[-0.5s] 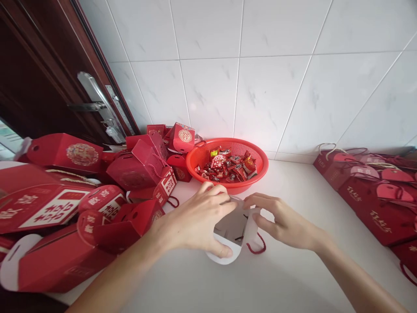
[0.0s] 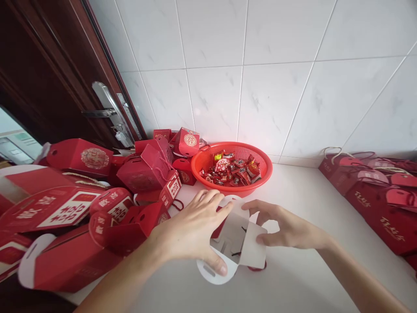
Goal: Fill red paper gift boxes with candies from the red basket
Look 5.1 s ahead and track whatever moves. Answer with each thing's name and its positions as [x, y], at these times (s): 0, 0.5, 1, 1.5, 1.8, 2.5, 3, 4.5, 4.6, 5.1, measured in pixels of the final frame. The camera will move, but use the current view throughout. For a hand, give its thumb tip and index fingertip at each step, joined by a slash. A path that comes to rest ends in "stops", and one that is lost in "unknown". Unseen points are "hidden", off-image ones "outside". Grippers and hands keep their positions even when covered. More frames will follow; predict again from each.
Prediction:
small red gift box with cord handles: [231, 239] [230, 235] [227, 227] stops
left hand: [227, 270]/[236, 205] [224, 263]/[234, 205] [226, 255]/[226, 201] [231, 169]/[229, 169] [226, 162]/[230, 163] [218, 171]/[222, 167] [219, 171]/[223, 168] [228, 171]/[232, 169] [226, 167]/[231, 162] [220, 164]/[223, 163]
right hand: [259, 240]/[242, 212] [254, 228]/[240, 205] [252, 199]/[247, 197] [243, 149]/[245, 155] [240, 155]/[240, 157] [241, 158]/[240, 160] [243, 158]/[242, 158] [242, 151]/[247, 157] [242, 150]/[247, 157] [248, 149]/[246, 151]

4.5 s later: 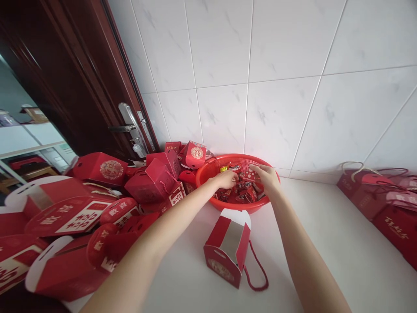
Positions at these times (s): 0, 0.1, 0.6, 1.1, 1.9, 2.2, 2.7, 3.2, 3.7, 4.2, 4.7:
handful of red wrapped candies: hidden hidden hidden [257, 170] [256, 171] [254, 169] [259, 170] [264, 171] stops
left hand: [233, 184]/[238, 182] [232, 180]/[238, 175] [226, 176]/[229, 175] [229, 172]/[233, 171] [233, 178]/[241, 176] [243, 170]/[245, 165] [248, 165]/[250, 164] [242, 185]/[240, 183] [249, 189]/[246, 185] [247, 192]/[244, 193] [252, 182]/[249, 187]
right hand: [247, 165]/[252, 171] [247, 164]/[252, 171] [254, 163]/[251, 165] [254, 168]/[255, 166] [248, 170]/[252, 169] [246, 169]/[249, 169] [257, 164]/[260, 165] [261, 163]/[266, 164] [260, 164]/[265, 164] [263, 162]/[265, 163] [264, 162]/[264, 161]

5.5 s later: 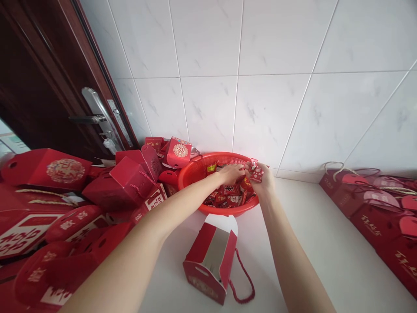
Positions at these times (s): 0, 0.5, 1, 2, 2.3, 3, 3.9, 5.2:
left hand: [235, 178]/[244, 177] [236, 173]/[234, 176] [233, 180]/[237, 175] [240, 175]/[249, 174] [238, 189]/[240, 187] [240, 190]/[241, 191] [231, 178]/[235, 176] [231, 175]/[230, 174]

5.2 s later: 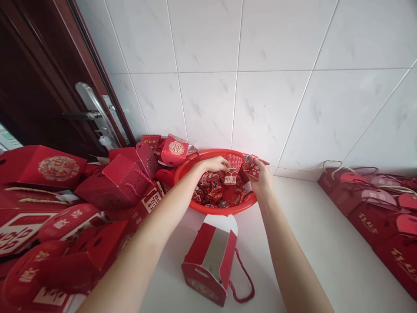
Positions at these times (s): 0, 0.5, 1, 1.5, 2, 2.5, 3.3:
small red gift box with cord handles: [210, 260] [210, 260] [210, 260] [210, 260] [211, 267] [223, 273] [224, 262]
handful of red wrapped candies: [252, 167] [251, 167] [246, 166] [247, 166] [228, 200] [227, 213] [224, 244]
left hand: [230, 173]/[229, 173] [228, 169]/[225, 170] [239, 152]/[235, 155] [221, 166]/[220, 161] [213, 257]/[207, 264] [204, 240]/[217, 249] [196, 282]/[221, 241]
right hand: [252, 159]/[256, 160] [251, 157]/[255, 159] [243, 156]/[247, 158] [244, 158]/[252, 160] [231, 208]/[231, 195] [231, 221]/[230, 215] [222, 265]/[219, 262]

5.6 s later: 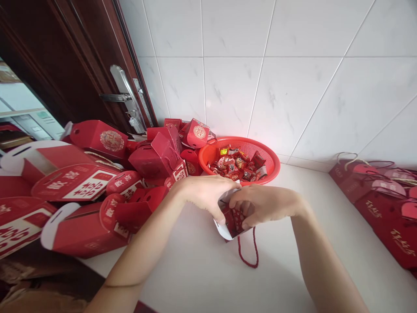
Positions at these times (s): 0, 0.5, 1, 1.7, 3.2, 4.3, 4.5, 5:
small red gift box with cord handles: [235, 216] [249, 217] [266, 225] [266, 229] [267, 227] [278, 224] [280, 223] [284, 229]
handful of red wrapped candies: [237, 213] [246, 218] hidden hidden hidden hidden hidden hidden
left hand: [223, 227]/[238, 198] [244, 224]/[253, 192] [259, 228]/[265, 199] [267, 224]/[263, 215] [271, 224]/[263, 211] [279, 199]/[283, 187] [284, 210]/[295, 190] [289, 219]/[290, 185]
right hand: [246, 228]/[235, 218] [276, 230]/[268, 227] [277, 210]/[269, 188] [279, 210]/[276, 210] [292, 225]/[297, 228] [306, 203]/[294, 193] [294, 204]/[286, 197] [286, 197]/[284, 188]

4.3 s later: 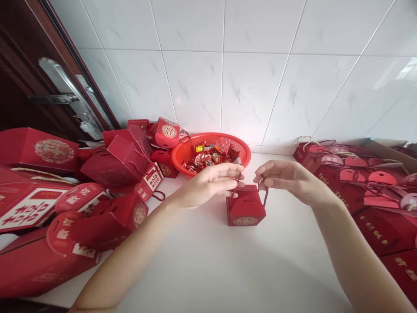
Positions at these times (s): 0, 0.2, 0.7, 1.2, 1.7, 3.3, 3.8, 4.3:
small red gift box with cord handles: [245, 206] [246, 205] [250, 210] [252, 206] [254, 203] outside outside hidden
left hand: [242, 184]/[248, 173] [247, 193]/[257, 174] [254, 201]/[254, 170] [248, 202]/[244, 195] [254, 202]/[252, 192] [252, 218]/[258, 218] [253, 218]/[259, 220] [251, 222]/[258, 222]
right hand: [264, 183]/[257, 177] [255, 186]/[251, 182] [249, 181]/[249, 174] [249, 186]/[249, 177] [250, 186]/[249, 182] outside outside unknown

